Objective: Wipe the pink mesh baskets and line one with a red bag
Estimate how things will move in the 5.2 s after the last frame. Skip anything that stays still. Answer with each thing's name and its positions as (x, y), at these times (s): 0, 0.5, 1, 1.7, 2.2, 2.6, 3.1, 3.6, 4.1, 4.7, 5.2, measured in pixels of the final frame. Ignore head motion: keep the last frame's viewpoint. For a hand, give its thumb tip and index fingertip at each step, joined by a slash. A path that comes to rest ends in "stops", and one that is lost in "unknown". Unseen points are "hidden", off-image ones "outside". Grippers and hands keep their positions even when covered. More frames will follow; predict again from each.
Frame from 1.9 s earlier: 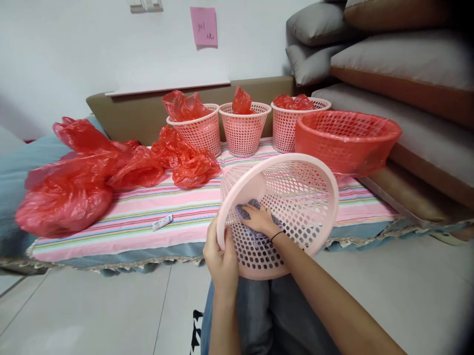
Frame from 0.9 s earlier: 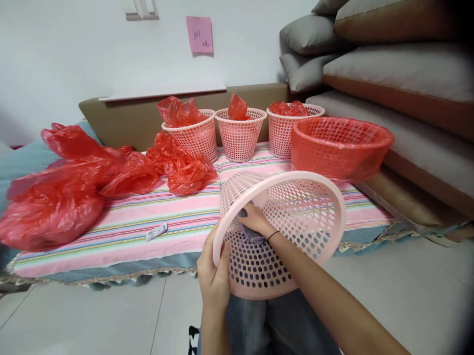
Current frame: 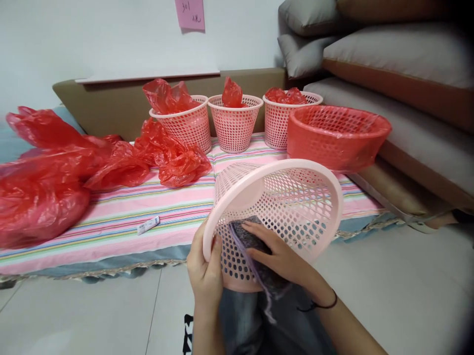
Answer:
gray-purple cleaning cloth: (256, 250) (246, 247) (243, 245) (253, 253) (247, 238) (250, 231) (249, 223) (240, 223) (237, 241) (258, 238) (259, 251)
left hand: (219, 235)/(212, 219) (222, 236)/(217, 218) (218, 237)/(212, 221) (215, 237)/(210, 222) (220, 237)/(213, 220) (223, 237)/(217, 219) (221, 236)/(214, 219) (216, 238)/(209, 223) (216, 239)/(209, 223) (230, 258)/(233, 253) (274, 270)/(260, 224)
right hand: (249, 250)/(241, 229) (235, 247)/(232, 224) (235, 247)/(243, 221) (251, 250)/(252, 215) (247, 235)/(243, 223) (245, 239)/(247, 226) (246, 226)/(238, 214) (242, 232)/(236, 217) (225, 254)/(230, 221) (264, 240)/(254, 230) (259, 242)/(246, 233)

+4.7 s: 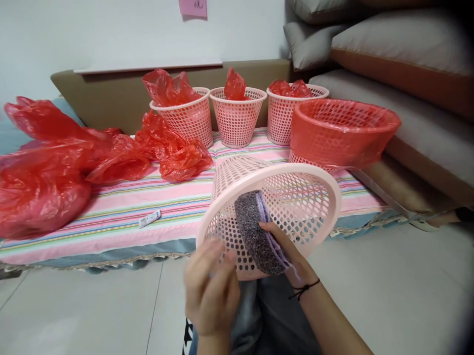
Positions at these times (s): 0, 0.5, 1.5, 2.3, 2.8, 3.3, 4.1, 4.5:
pink mesh basket: (268, 214) (268, 214) (268, 217) (267, 217) (275, 227) (267, 219) (277, 217) (277, 218)
gray-purple cleaning cloth: (259, 233) (261, 245) (248, 197) (256, 276) (250, 203) (239, 201) (247, 248) (244, 236)
left hand: (231, 251)/(235, 247) (275, 264)/(262, 219) (214, 236)/(200, 221) (211, 238)/(204, 228) (215, 250)/(213, 229) (218, 238)/(193, 220) (222, 241)/(214, 234) (224, 243)/(215, 231)
right hand: (266, 235)/(255, 225) (260, 236)/(248, 227) (243, 203)/(241, 190) (270, 296)/(246, 270) (245, 205)/(240, 193) (239, 206)/(234, 197) (251, 261)/(237, 242) (243, 237)/(240, 230)

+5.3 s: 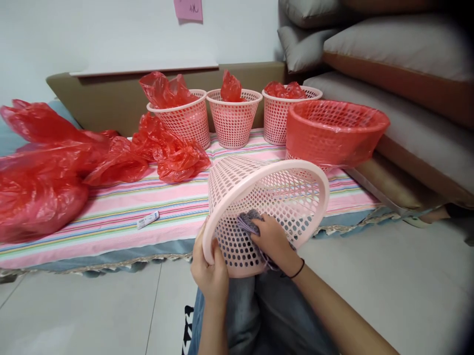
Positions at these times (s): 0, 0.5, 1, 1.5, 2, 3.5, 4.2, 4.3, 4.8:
gray-purple cleaning cloth: (252, 227) (245, 235) (242, 235) (246, 231) (245, 222) (270, 252) (261, 200) (246, 203) (239, 212)
left hand: (215, 240)/(207, 226) (213, 239)/(206, 227) (214, 237)/(207, 221) (217, 236)/(210, 220) (248, 243)/(256, 222) (274, 254)/(287, 242) (221, 237)/(199, 218) (218, 237)/(204, 216) (215, 236)/(208, 218)
right hand: (253, 233)/(250, 227) (242, 219)/(236, 215) (233, 242)/(231, 218) (259, 250)/(243, 231) (259, 229)/(248, 222) (296, 252)/(264, 231) (263, 209)/(260, 195) (253, 217)/(245, 201) (244, 229)/(232, 210)

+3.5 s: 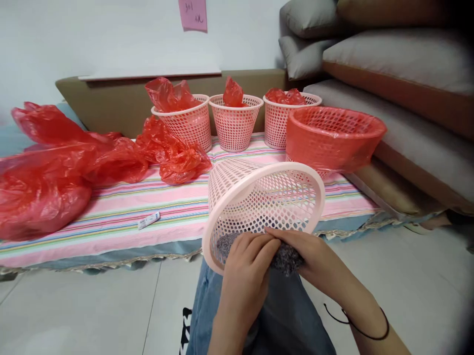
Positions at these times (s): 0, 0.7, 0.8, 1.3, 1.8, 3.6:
pink mesh basket: (262, 213) (263, 214) (262, 215) (263, 215) (260, 215) (268, 224)
gray-purple cleaning cloth: (268, 253) (260, 203) (246, 205) (239, 215) (257, 248) (258, 208)
left hand: (272, 255)/(285, 243) (221, 238)/(200, 218) (217, 238)/(204, 217) (215, 236)/(208, 218) (214, 237)/(205, 224) (208, 238)/(204, 225)
right hand: (293, 254)/(263, 232) (263, 211)/(259, 197) (253, 219)/(244, 204) (244, 231)/(232, 213) (265, 247)/(254, 234) (251, 199)/(245, 184)

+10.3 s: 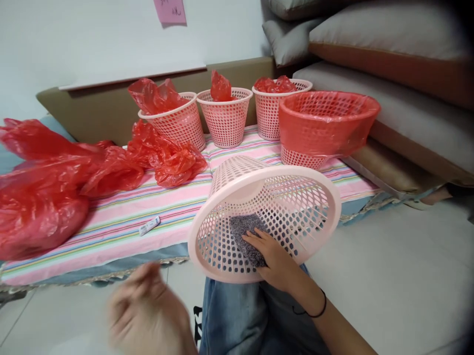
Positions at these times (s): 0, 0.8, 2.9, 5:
gray-purple cleaning cloth: (248, 237) (231, 201) (242, 211) (259, 269)
right hand: (263, 268)/(242, 236) (228, 215)/(220, 201) (243, 222)/(233, 207) (272, 296)/(254, 265)

